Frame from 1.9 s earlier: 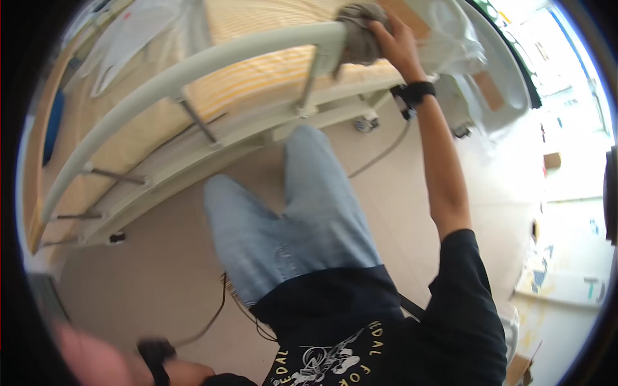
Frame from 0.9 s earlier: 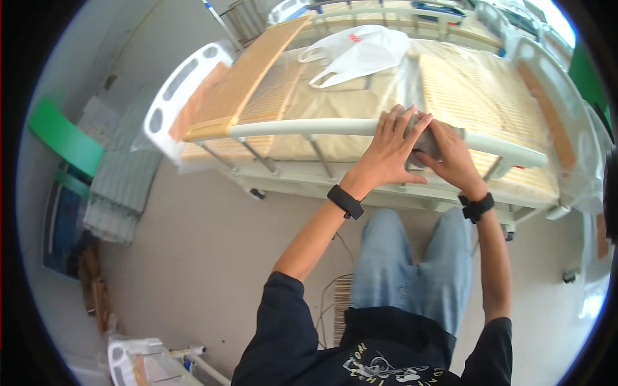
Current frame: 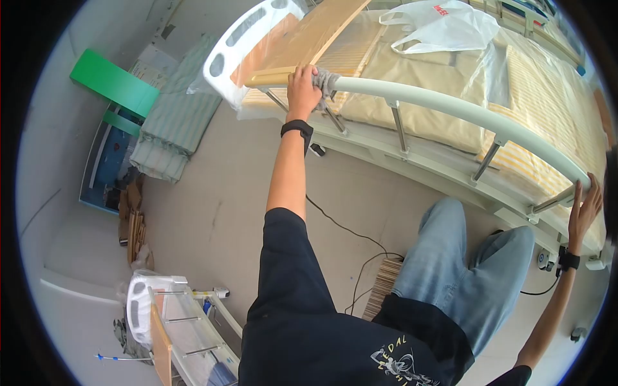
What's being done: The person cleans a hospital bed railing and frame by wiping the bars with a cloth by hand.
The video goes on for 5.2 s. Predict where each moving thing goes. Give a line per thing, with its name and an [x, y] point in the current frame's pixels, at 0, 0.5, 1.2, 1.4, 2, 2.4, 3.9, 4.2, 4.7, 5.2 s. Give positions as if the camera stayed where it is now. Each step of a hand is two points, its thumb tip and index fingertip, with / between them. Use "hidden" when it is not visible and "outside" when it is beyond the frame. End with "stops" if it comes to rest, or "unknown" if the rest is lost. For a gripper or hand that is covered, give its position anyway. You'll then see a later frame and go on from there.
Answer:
gray cleaning cloth: [323, 85] [434, 102] [575, 183] [554, 163] [318, 101] [368, 100] [342, 92] [334, 89] [402, 129] [403, 132]
left hand: [315, 84]/[316, 70] [432, 98]/[430, 83] [572, 173]/[572, 157] [547, 151]/[546, 138] [311, 73]/[311, 66] [372, 76]/[378, 64] [332, 69]/[333, 66] [322, 73]/[318, 68] [411, 129]/[388, 117] [415, 135]/[399, 124]

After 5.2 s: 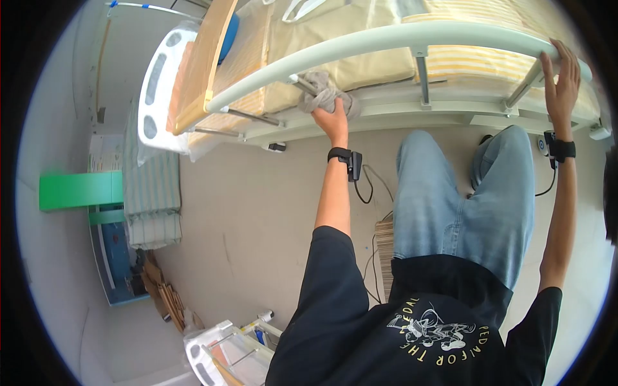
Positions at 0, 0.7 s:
left hand: [339, 93]/[319, 91] [317, 83]/[302, 86]

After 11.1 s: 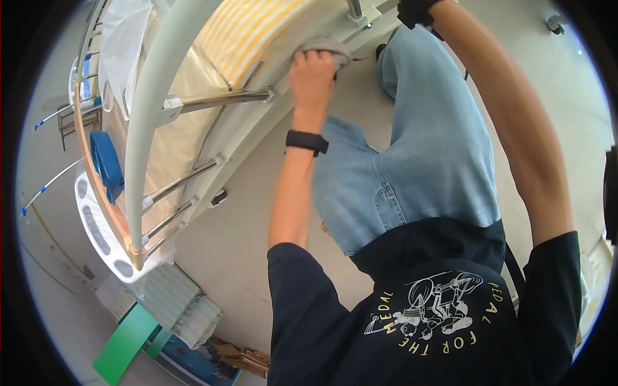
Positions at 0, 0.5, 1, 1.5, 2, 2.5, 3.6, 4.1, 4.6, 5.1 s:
gray cleaning cloth: hidden hidden hidden outside outside [341, 0] [369, 1] [342, 12] [378, 22] [370, 37]

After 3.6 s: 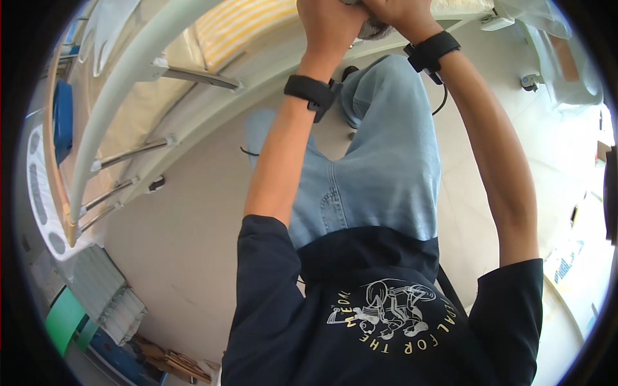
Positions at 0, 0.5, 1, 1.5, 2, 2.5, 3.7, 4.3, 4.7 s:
gray cleaning cloth: [372, 26] [336, 28] [365, 45] [349, 56] [314, 64] [258, 88] [226, 111] [212, 120] [239, 105]
left hand: outside [344, 42]/[341, 22] [363, 61]/[366, 57] [367, 55]/[369, 44] [316, 78]/[313, 71] [256, 100]/[258, 97] [214, 123]/[220, 112] [206, 135]/[207, 115] [231, 114]/[237, 97]

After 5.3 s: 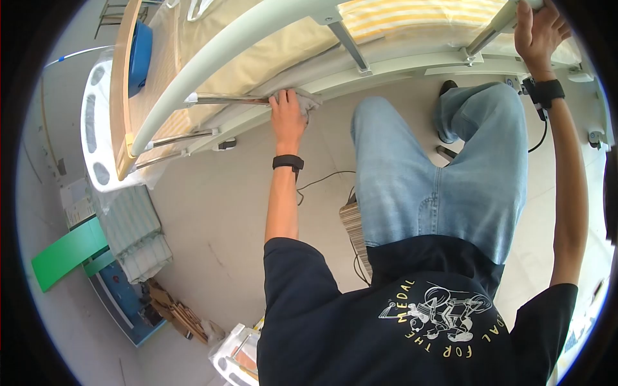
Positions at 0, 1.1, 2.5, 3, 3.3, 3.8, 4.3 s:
gray cleaning cloth: [302, 102] [307, 107] [220, 99] [238, 99] [239, 100] [245, 99] [244, 97]
left hand: [295, 113]/[293, 92] [299, 113]/[298, 92] [231, 81]/[206, 85] [247, 84]/[230, 86] [251, 84]/[232, 87] stops

